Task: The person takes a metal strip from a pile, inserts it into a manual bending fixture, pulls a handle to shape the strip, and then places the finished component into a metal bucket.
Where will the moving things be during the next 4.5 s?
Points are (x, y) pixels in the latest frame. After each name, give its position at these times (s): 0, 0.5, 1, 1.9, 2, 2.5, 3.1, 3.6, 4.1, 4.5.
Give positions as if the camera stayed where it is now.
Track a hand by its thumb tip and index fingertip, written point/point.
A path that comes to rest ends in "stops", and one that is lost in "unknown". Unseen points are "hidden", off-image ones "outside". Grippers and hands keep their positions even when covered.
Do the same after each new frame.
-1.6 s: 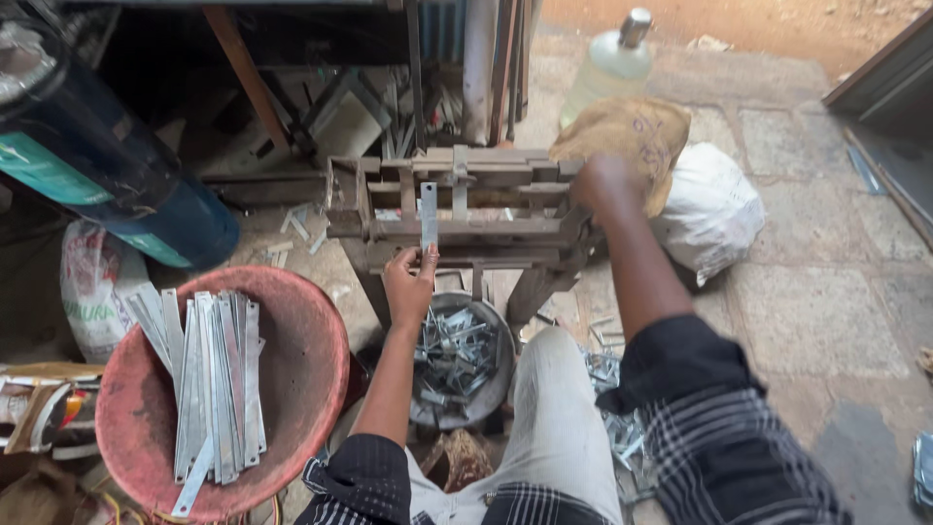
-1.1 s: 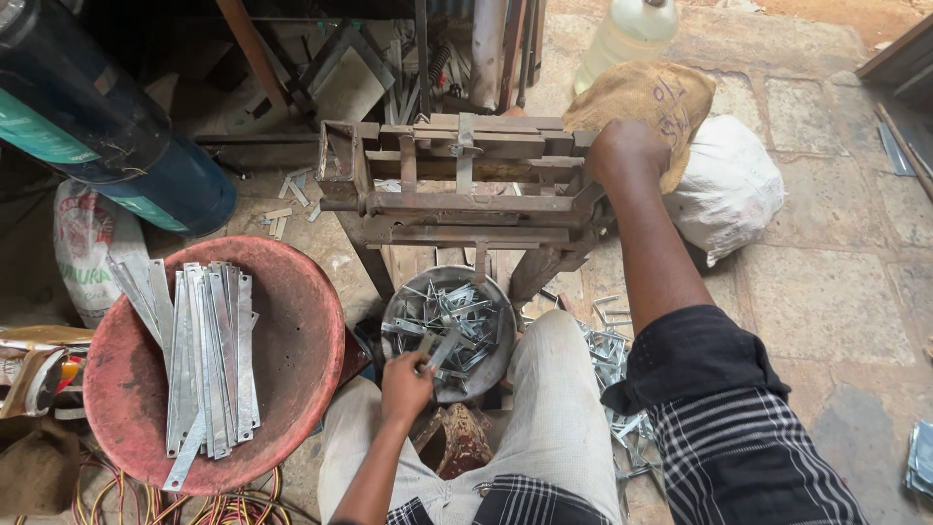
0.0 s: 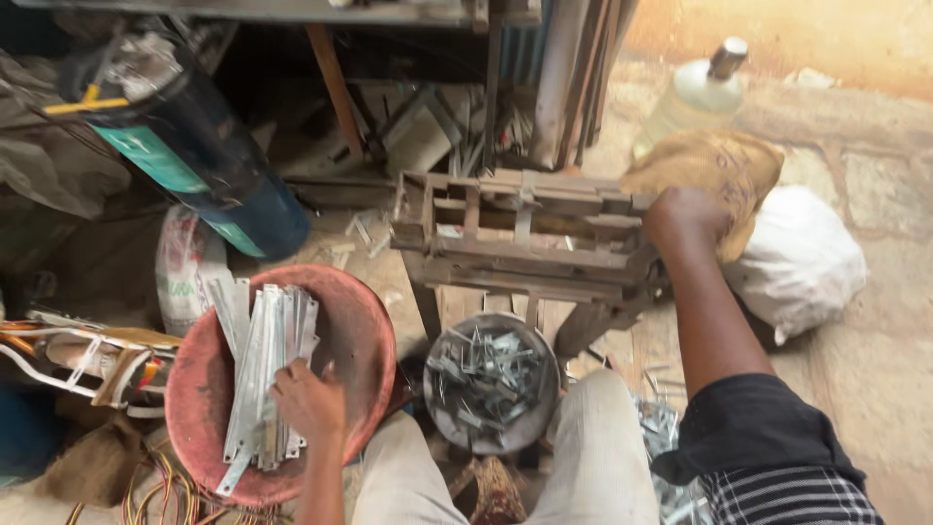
flat metal strip: hidden hidden hidden (476, 327) (478, 325) (484, 269) (489, 315) (485, 267) (447, 331) (460, 338)
bending fixture lever handle: (647, 254) (645, 255) (649, 258) (640, 263) (642, 262) (643, 260) (645, 318) (644, 264) stops
right hand: (666, 213)/(672, 207) (663, 211)/(662, 213) (667, 217)/(667, 216) (663, 221)/(664, 220) (664, 221)/(665, 220) (663, 222)/(664, 223) (638, 334)/(656, 320) (658, 230)/(668, 223) stops

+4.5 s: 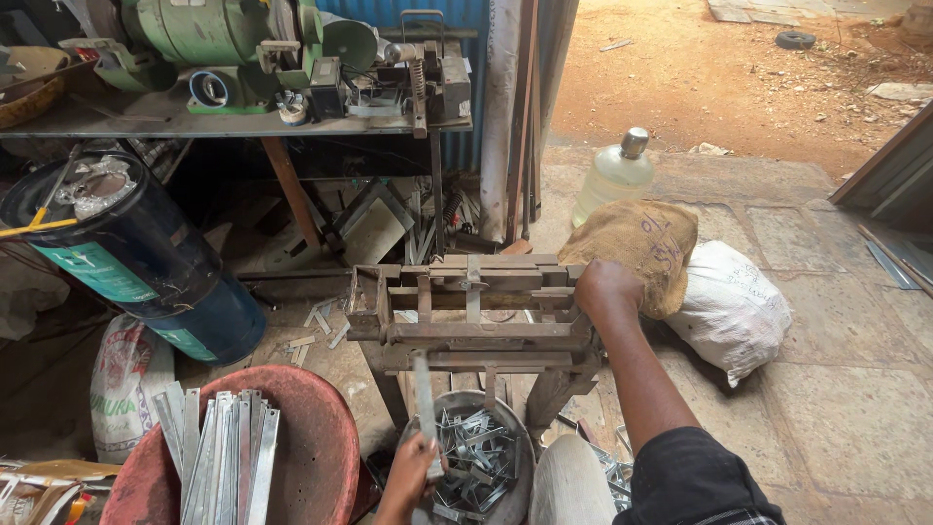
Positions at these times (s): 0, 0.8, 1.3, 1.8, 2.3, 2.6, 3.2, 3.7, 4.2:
flat metal strip: (426, 413) (443, 327) (443, 322) (446, 318) (439, 347) (464, 454) (427, 436) hidden hidden
bending fixture lever handle: (582, 321) (582, 315) (587, 357) (590, 325) (584, 312) (583, 309) (584, 309) (586, 311) (591, 320)
left hand: (435, 441)/(442, 450) (446, 359)/(455, 370) (426, 352)/(451, 372) (447, 344)/(446, 343) (435, 368)/(437, 379) (469, 472)/(461, 469) (458, 465)/(441, 439) (267, 475)/(226, 483) (275, 509)/(256, 501)
right hand: (592, 285)/(596, 282) (595, 285)/(600, 285) (582, 357)/(600, 355) (583, 297)/(603, 298) (590, 279)/(598, 270) (591, 278)/(599, 272) (590, 278)/(599, 272) (591, 281)/(598, 271) (597, 281)/(604, 273)

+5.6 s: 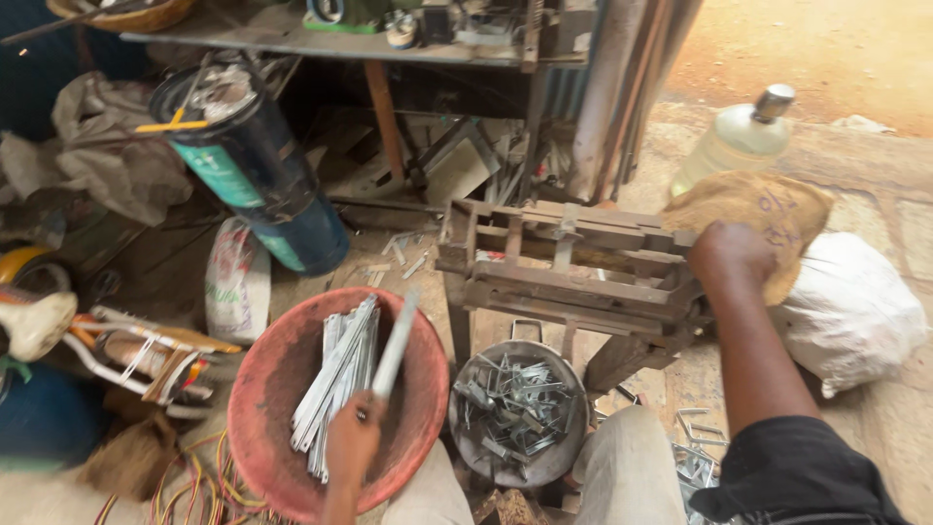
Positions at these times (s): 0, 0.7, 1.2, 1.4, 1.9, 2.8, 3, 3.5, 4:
flat metal strip: (392, 350) (507, 343) (522, 296) (521, 298) (518, 307) (531, 294) (475, 358) (515, 346) (524, 282)
bending fixture lever handle: (687, 289) (686, 289) (686, 294) (685, 290) (691, 312) (689, 291) stops
left hand: (384, 403)/(376, 399) (500, 395)/(502, 399) (519, 329)/(527, 335) (520, 328)/(532, 328) (517, 326)/(526, 327) (541, 317)/(526, 308) (505, 359)/(500, 345) (512, 372)/(520, 381) (521, 304)/(528, 322)
right hand: (712, 245)/(718, 244) (708, 250)/(711, 252) (710, 254)/(713, 255) (709, 251)/(711, 251) (691, 297)/(704, 303) (703, 252)/(713, 249) stops

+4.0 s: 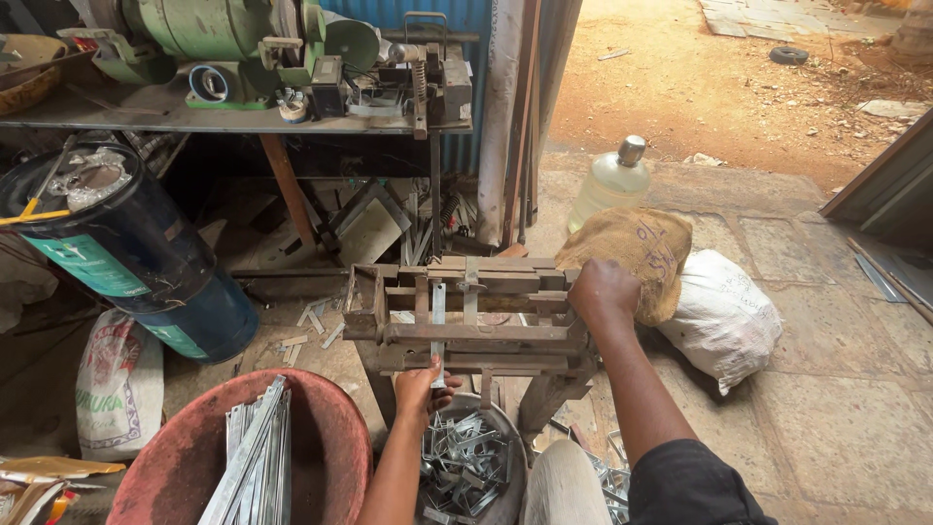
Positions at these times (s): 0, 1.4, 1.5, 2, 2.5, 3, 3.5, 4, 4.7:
flat metal strip: (437, 332) (441, 337) (434, 370) (450, 478) (416, 445) hidden hidden hidden hidden
flat metal strip: hidden hidden hidden hidden hidden hidden hidden (238, 469) (426, 403)
left hand: (437, 355)/(446, 372) (436, 357)/(433, 375) (430, 393)/(428, 410) (450, 495)/(445, 489) (464, 482)/(451, 457) (308, 474)/(285, 469) (280, 507)/(244, 504) (252, 515)/(231, 520) (426, 448)/(434, 445)
right hand: (587, 283)/(592, 283) (586, 284)/(595, 276) (587, 286)/(596, 278) (586, 285)/(595, 278) (585, 291)/(597, 283) (562, 300)/(584, 285) stops

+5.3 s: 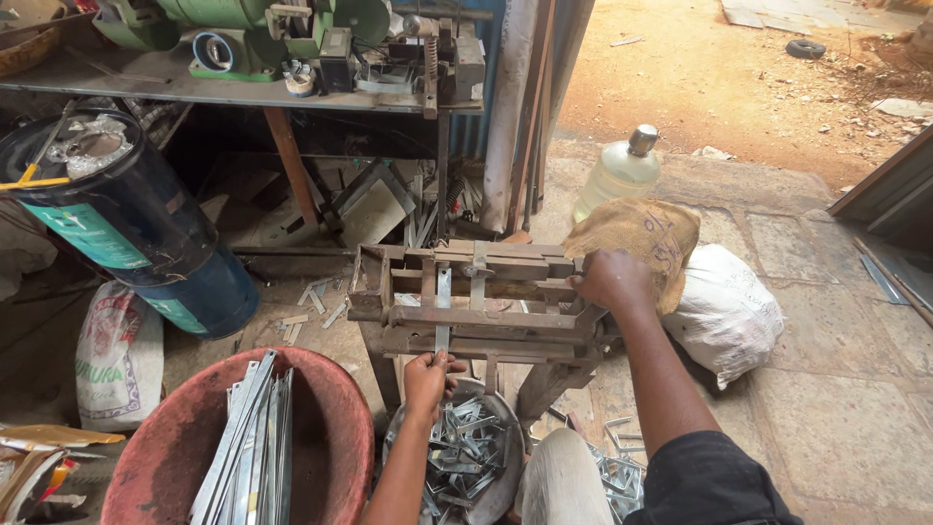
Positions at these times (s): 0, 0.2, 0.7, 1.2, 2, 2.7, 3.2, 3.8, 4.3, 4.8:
flat metal strip: (442, 330) (441, 331) (441, 360) (441, 326) (452, 392) (443, 394) (444, 382) (446, 322) stops
bending fixture lever handle: (589, 312) (589, 311) (588, 356) (590, 321) (594, 314) (592, 317) (589, 318) (590, 317) (589, 317) (597, 348)
left hand: (443, 351)/(454, 360) (443, 353)/(452, 360) (429, 355)/(436, 359) (441, 362)/(436, 338) (444, 419)/(453, 427) (446, 420)/(455, 430) (445, 407)/(454, 420) (445, 347)/(450, 361) (444, 346)/(451, 359) (425, 343)/(442, 362)
right hand: (567, 286)/(591, 281) (567, 288)/(593, 279) (585, 369)/(592, 349) (596, 316)/(600, 324) (598, 295)/(604, 303) (598, 297)/(602, 307) (596, 298)/(602, 308) (598, 296)/(604, 304) (597, 296)/(601, 302) (591, 352)/(605, 350)

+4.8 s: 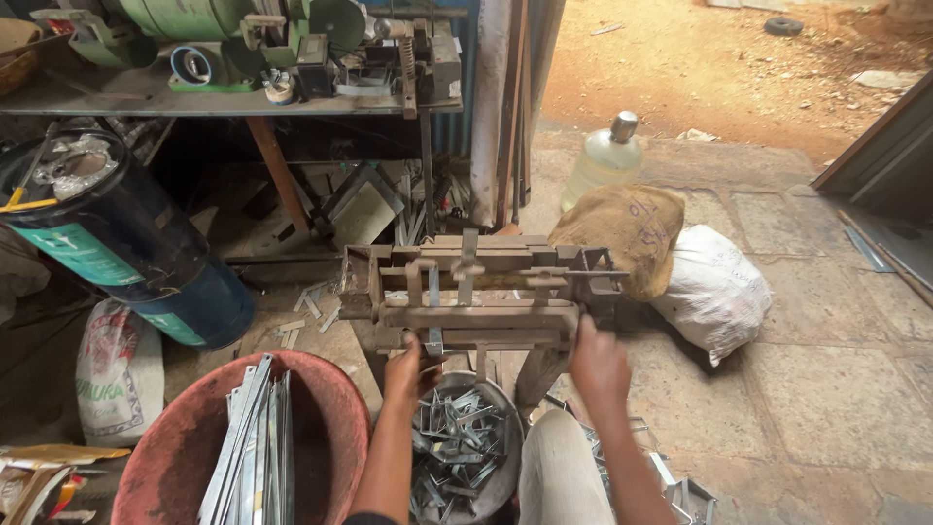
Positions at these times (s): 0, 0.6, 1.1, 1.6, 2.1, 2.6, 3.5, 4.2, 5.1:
flat metal strip: (433, 309) (434, 299) (450, 440) (461, 416) hidden hidden hidden hidden hidden
flat metal strip: hidden hidden hidden hidden hidden (254, 432) (429, 370) (432, 316) (435, 355)
bending fixture lever handle: (579, 328) (568, 302) (572, 289) (573, 289) (568, 290) (573, 297) (571, 295) (569, 296) (577, 340)
left hand: (414, 334)/(432, 352) (429, 325)/(432, 336) (452, 457)/(445, 455) (448, 433)/(441, 412) (318, 438)/(293, 436) (268, 469)/(254, 472) (429, 403)/(433, 404) (433, 342)/(443, 349) (413, 360)/(409, 340)
right hand: (573, 331)/(587, 330) (575, 287)/(579, 292) (576, 270)/(582, 281) (579, 270)/(585, 281) (575, 270)/(583, 276) (578, 275)/(586, 283) (578, 271)/(583, 277) (578, 272)/(581, 279) (579, 343)/(586, 335)

